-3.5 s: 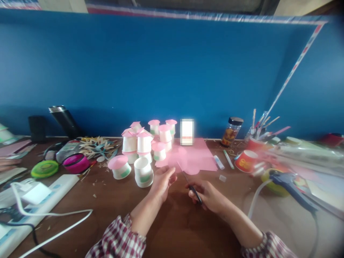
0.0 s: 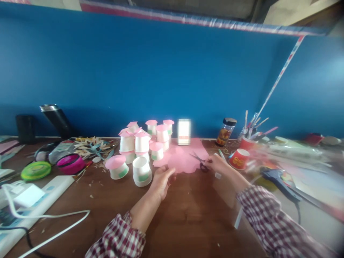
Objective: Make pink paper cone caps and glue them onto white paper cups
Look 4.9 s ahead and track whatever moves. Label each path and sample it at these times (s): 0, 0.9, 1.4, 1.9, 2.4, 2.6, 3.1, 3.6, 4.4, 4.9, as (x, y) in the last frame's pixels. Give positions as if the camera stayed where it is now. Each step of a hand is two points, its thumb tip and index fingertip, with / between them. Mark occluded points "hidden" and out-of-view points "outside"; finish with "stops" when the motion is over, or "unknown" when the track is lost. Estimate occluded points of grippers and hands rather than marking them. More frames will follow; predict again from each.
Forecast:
pink paper circle: (174, 160) (181, 165) (183, 166) (182, 166) (182, 167) (182, 166) (184, 166) (183, 167) (183, 167) (182, 171)
left hand: (176, 168)/(174, 167) (182, 171)/(180, 167) (184, 170)/(183, 167) (181, 170)/(179, 167) (181, 171)/(178, 168) (182, 171)/(179, 167) (182, 169)/(179, 167) (182, 171)/(174, 163) (183, 171)/(175, 162) (177, 167)/(173, 164)
right hand: (204, 163)/(209, 168) (185, 171)/(187, 177) (185, 171)/(187, 177) (188, 166)/(189, 176) (189, 165)/(188, 174) (187, 167)/(188, 176) (187, 169)/(186, 175) (187, 170)/(189, 177) (187, 169)/(186, 176) (187, 171)/(188, 178)

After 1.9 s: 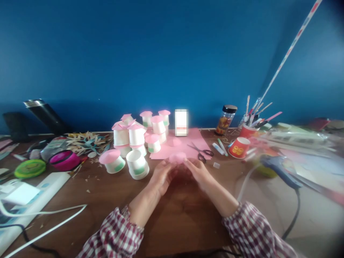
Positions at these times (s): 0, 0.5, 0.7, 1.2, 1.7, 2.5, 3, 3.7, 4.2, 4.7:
pink paper circle: (178, 158) (178, 158) (178, 158) (180, 158) (180, 158) (179, 159) (178, 163) (180, 174) (181, 177) (181, 178)
left hand: (177, 162)/(175, 159) (177, 162)/(175, 160) (178, 163)/(176, 159) (178, 161)/(175, 159) (179, 163)/(170, 155) (179, 163)/(171, 153) (173, 159)/(170, 156) (175, 170)/(174, 168) stops
right hand: (184, 158)/(186, 168) (186, 156)/(184, 165) (183, 159)/(185, 168) (183, 161)/(183, 166) (183, 161)/(186, 168) (183, 161)/(183, 167) (183, 163)/(185, 170) (202, 152)/(203, 154) (223, 152)/(221, 154) (220, 149)/(220, 149)

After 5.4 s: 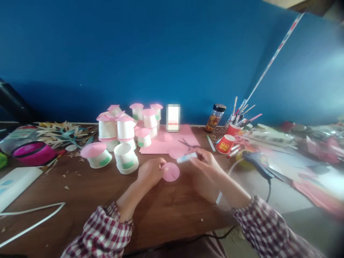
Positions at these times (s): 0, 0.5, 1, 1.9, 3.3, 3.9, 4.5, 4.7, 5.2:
white glue stick: (187, 158) (175, 164) (168, 171) (169, 172) (172, 170) (171, 173) (174, 169) (176, 167) (173, 174)
right hand: (191, 157)/(189, 156) (180, 159)/(180, 164) (173, 175)/(175, 173) (173, 176)/(175, 176) (176, 173)/(175, 171) (173, 177)/(172, 173) (176, 173)/(175, 169) (179, 170)/(178, 166) (176, 176)/(176, 176)

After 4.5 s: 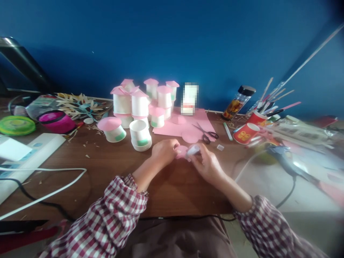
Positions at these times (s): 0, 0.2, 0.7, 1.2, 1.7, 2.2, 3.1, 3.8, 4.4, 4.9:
pink paper circle: (182, 153) (183, 154) (181, 154) (182, 154) (182, 154) (181, 151) (179, 150) (178, 152) (184, 143) (187, 134)
white glue stick: (192, 150) (196, 149) (190, 155) (191, 153) (217, 134) (218, 128) (227, 130) stops
left hand: (179, 151)/(179, 148) (179, 150)/(179, 148) (179, 150)/(179, 147) (180, 150)/(179, 147) (179, 149)/(178, 148) (177, 147)/(175, 143) (176, 145)/(176, 139) (175, 143)/(177, 139) (180, 140)/(179, 139) (183, 139)/(180, 141)
right hand: (191, 155)/(190, 151) (195, 153)/(195, 149) (190, 159)/(190, 158) (190, 158)/(190, 157) (218, 138)/(221, 136) (221, 129)/(220, 131) (187, 148)/(186, 147) (188, 147)/(187, 145) (191, 141)/(192, 137) (193, 137)/(194, 140)

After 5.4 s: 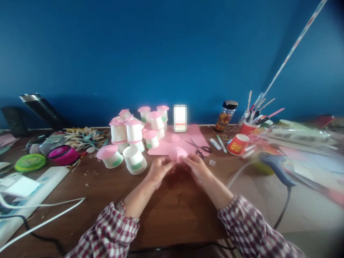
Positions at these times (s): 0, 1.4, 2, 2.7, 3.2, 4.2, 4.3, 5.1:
pink paper circle: (178, 153) (178, 157) (179, 156) (178, 154) (179, 157) (176, 155) (175, 155) (172, 136)
left hand: (178, 161)/(176, 161) (179, 161)/(177, 162) (181, 165)/(180, 165) (179, 164)/(178, 166) (181, 166)/(179, 167) (177, 160)/(176, 162) stops
right hand: (182, 156)/(184, 159) (181, 157)/(183, 160) (182, 159)/(182, 156) (179, 160)/(179, 155) (183, 157)/(182, 155) (179, 160)/(182, 156) (179, 160)/(181, 156) (175, 138)/(175, 136)

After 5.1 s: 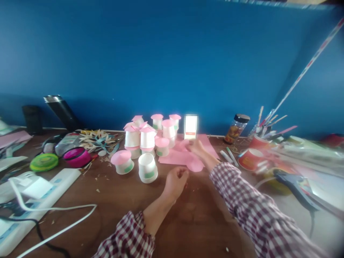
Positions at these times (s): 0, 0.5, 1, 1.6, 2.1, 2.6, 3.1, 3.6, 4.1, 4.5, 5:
black-handled scissors: (220, 162) (220, 162) (220, 162) (220, 162) (213, 160) (218, 156) (208, 170) (203, 175) stops
pink paper circle: (195, 166) (195, 165) (196, 165) (195, 174) (189, 164) (189, 158) (185, 151) (183, 152) (185, 154) stops
left hand: (189, 170)/(188, 171) (190, 171)/(190, 174) (189, 170)/(188, 169) (191, 171)/(188, 170) (185, 167)/(184, 167) (185, 162)/(182, 161) (180, 153)/(177, 152) (178, 153)/(175, 151) (181, 155)/(178, 154) (182, 157)/(179, 156) (183, 158)/(181, 157)
right hand: (186, 147)/(187, 145) (194, 162)/(193, 155) (197, 164)/(195, 153) (198, 173)/(200, 158) (211, 164)/(212, 162) (218, 161)/(217, 162) (204, 174)/(199, 165) (197, 179)/(195, 173) (194, 181)/(191, 175) (194, 179)/(191, 174) (195, 178)/(192, 174)

